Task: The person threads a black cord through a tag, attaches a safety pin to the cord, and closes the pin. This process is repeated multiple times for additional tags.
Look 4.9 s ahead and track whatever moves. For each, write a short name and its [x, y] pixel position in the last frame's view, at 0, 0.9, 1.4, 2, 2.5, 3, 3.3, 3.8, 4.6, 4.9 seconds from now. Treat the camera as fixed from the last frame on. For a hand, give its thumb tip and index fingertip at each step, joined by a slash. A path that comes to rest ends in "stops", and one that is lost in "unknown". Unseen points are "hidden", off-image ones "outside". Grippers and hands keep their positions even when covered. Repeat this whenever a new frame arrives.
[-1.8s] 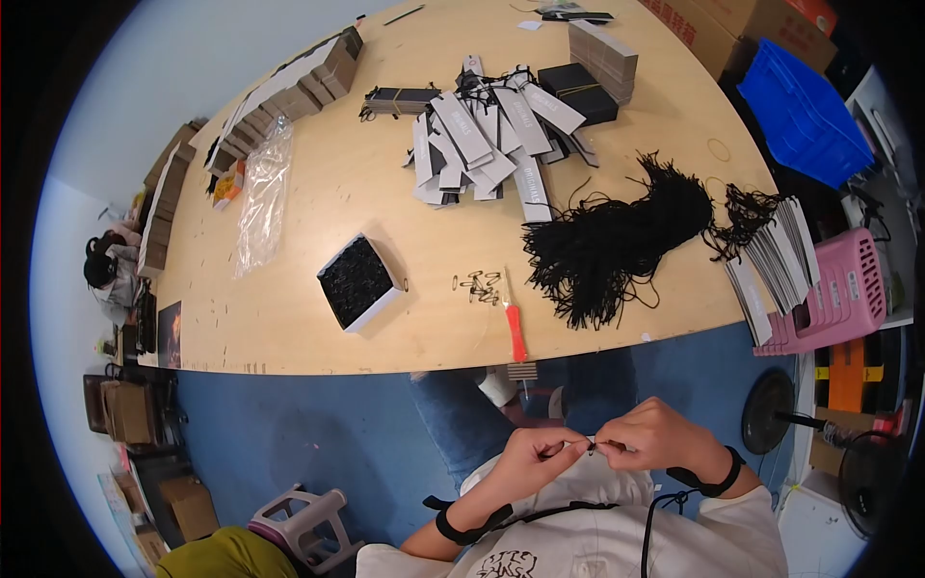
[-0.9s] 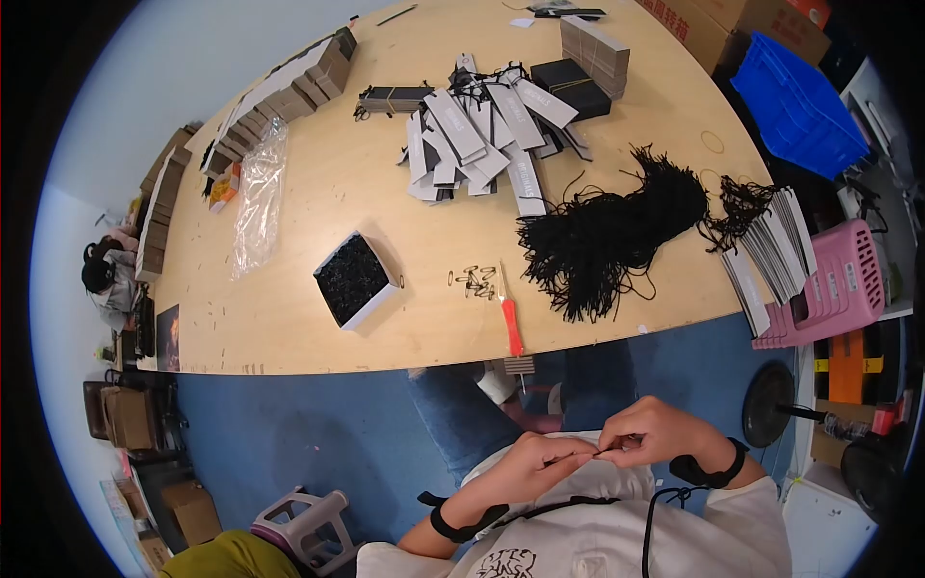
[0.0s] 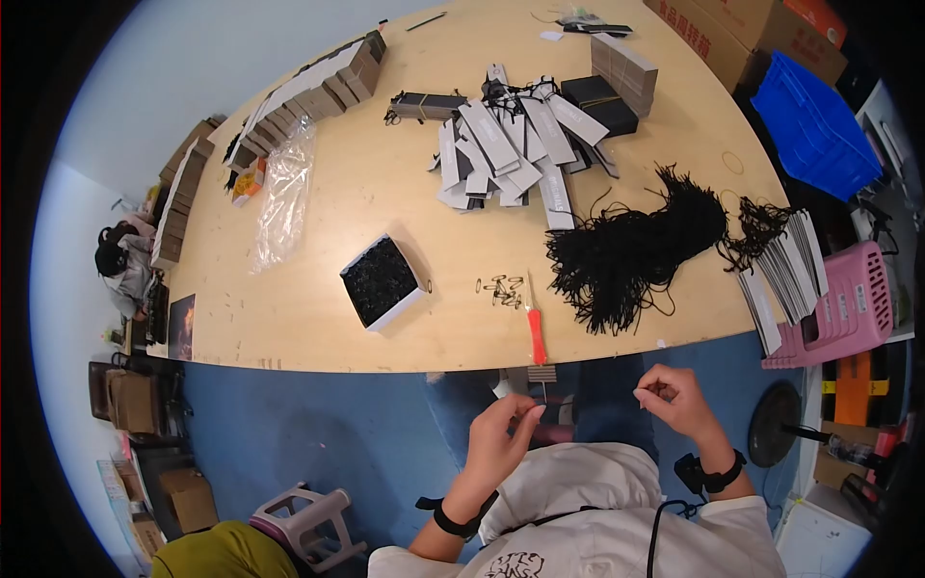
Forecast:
black cord: [590, 400] [586, 380] [583, 381] [586, 406] [597, 414] [576, 413] [541, 442] [561, 411] [572, 380] [575, 387]
left hand: [534, 409]/[532, 410] [530, 392]/[530, 384] [527, 391]/[530, 384] [544, 418]/[547, 415] [534, 414]/[533, 411] [535, 405]/[536, 398] [520, 403]/[508, 399] [538, 418]/[543, 408] [527, 395]/[534, 380] [534, 400]/[530, 394]
right hand: [636, 394]/[642, 396] [628, 379]/[633, 381] [625, 381]/[630, 383] [622, 390]/[624, 387] [623, 411]/[628, 414] [599, 415]/[602, 420] [586, 436]/[599, 436] [593, 412]/[603, 411] [616, 365]/[614, 368] [608, 370]/[610, 374]

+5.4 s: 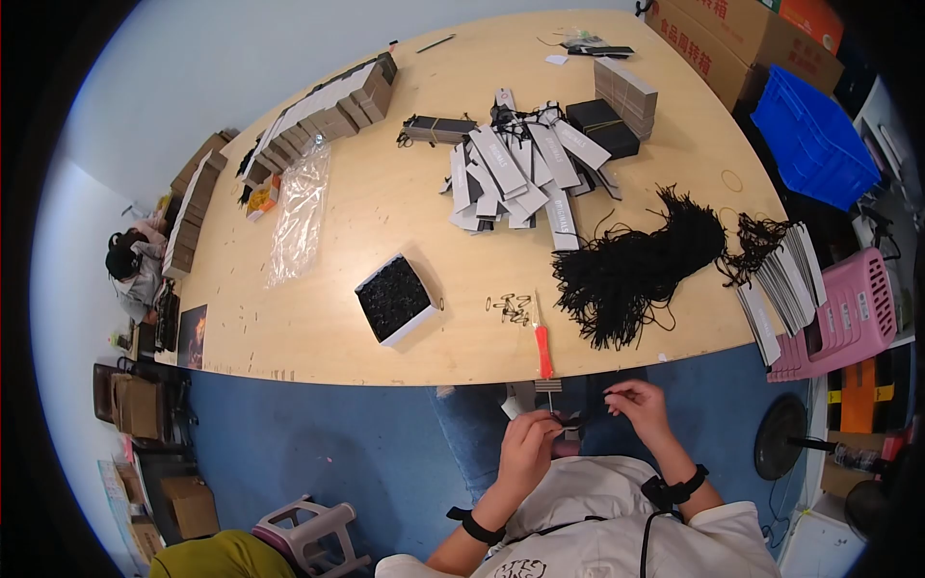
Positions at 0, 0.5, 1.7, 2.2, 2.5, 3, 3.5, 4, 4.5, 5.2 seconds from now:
white paper tag: [571, 431] hidden [567, 438] [570, 460] [569, 440] [571, 438] [570, 439] hidden hidden [577, 424]
black cord: [584, 412] [557, 426] [580, 436] [581, 438] [582, 440] [582, 438] [586, 440] [594, 444] [602, 444] [617, 448]
left hand: [555, 431]/[557, 428] [552, 433]/[553, 429] [570, 441]/[566, 427] [573, 433]/[571, 424] [573, 435]/[571, 427] [574, 433]/[572, 427] [578, 440]/[576, 430] [583, 444]/[588, 435] [589, 449]/[594, 441] [594, 461]/[602, 451]
right hand: [608, 396]/[607, 393] [565, 433]/[564, 426] [585, 426]/[586, 422] [586, 435]/[587, 424] [591, 439]/[587, 425] [591, 432]/[589, 423] [595, 433]/[599, 428] [597, 436]/[596, 424] [604, 442]/[609, 434] [618, 453]/[628, 443]

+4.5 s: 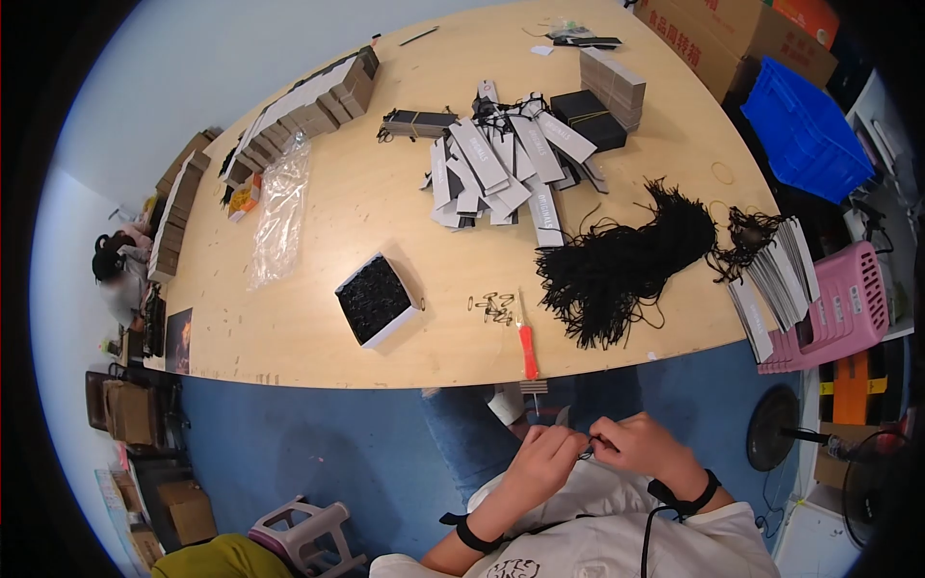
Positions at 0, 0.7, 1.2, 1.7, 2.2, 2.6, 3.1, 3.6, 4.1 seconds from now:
white paper tag: hidden [564, 425] [563, 426] [594, 462] [596, 418] [754, 307] [755, 324] stops
black cord: [590, 447] [606, 450] [604, 425] [576, 404] [541, 378] [724, 267] stops
small black safety pin: [422, 302] [422, 302] [422, 302] [422, 302] [422, 302] [422, 302] [422, 302] [422, 302] [440, 318]
left hand: [577, 450]/[582, 443] [583, 462]/[591, 452] [588, 452]/[592, 432] [597, 450]/[606, 423] [547, 418]/[545, 410] [487, 407]/[485, 401] [462, 361]/[454, 344] [430, 329]/[420, 312] [436, 323]/[433, 321]
right hand: [593, 444]/[598, 435] [608, 453]/[618, 443] [618, 400]/[621, 403] [601, 408]/[603, 404] [611, 449]/[613, 399] [749, 325]/[766, 302] [706, 335]/[712, 318] [634, 344]/[630, 333] [636, 349]/[640, 342]

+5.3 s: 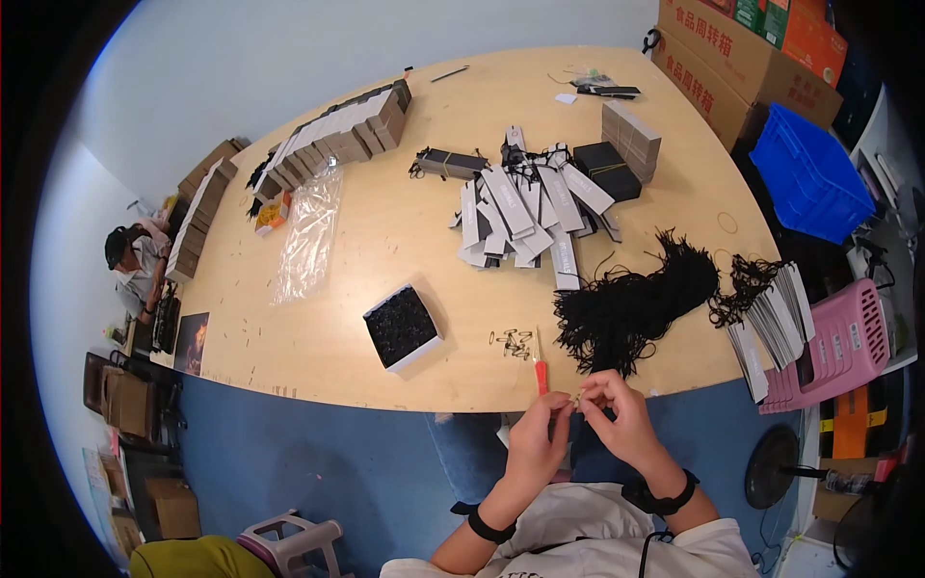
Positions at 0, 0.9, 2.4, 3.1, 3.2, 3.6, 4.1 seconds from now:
black cord: [580, 400] [580, 399] [575, 402] [537, 381] [538, 389] [553, 401] [566, 449]
small black safety pin: [572, 400] [576, 399] hidden [471, 381] [446, 383] [454, 396] hidden
left hand: [565, 408]/[563, 398] [569, 409]/[570, 396] [573, 397]/[574, 398] [452, 375]/[459, 379] [429, 378]/[435, 382] [438, 392]/[443, 394] [556, 442]/[557, 441]
right hand: [583, 404]/[585, 389] [586, 403]/[584, 387] [580, 405]/[579, 396] [613, 388]/[618, 386] [637, 395]/[640, 393] [674, 424]/[670, 415] [574, 450]/[572, 443]

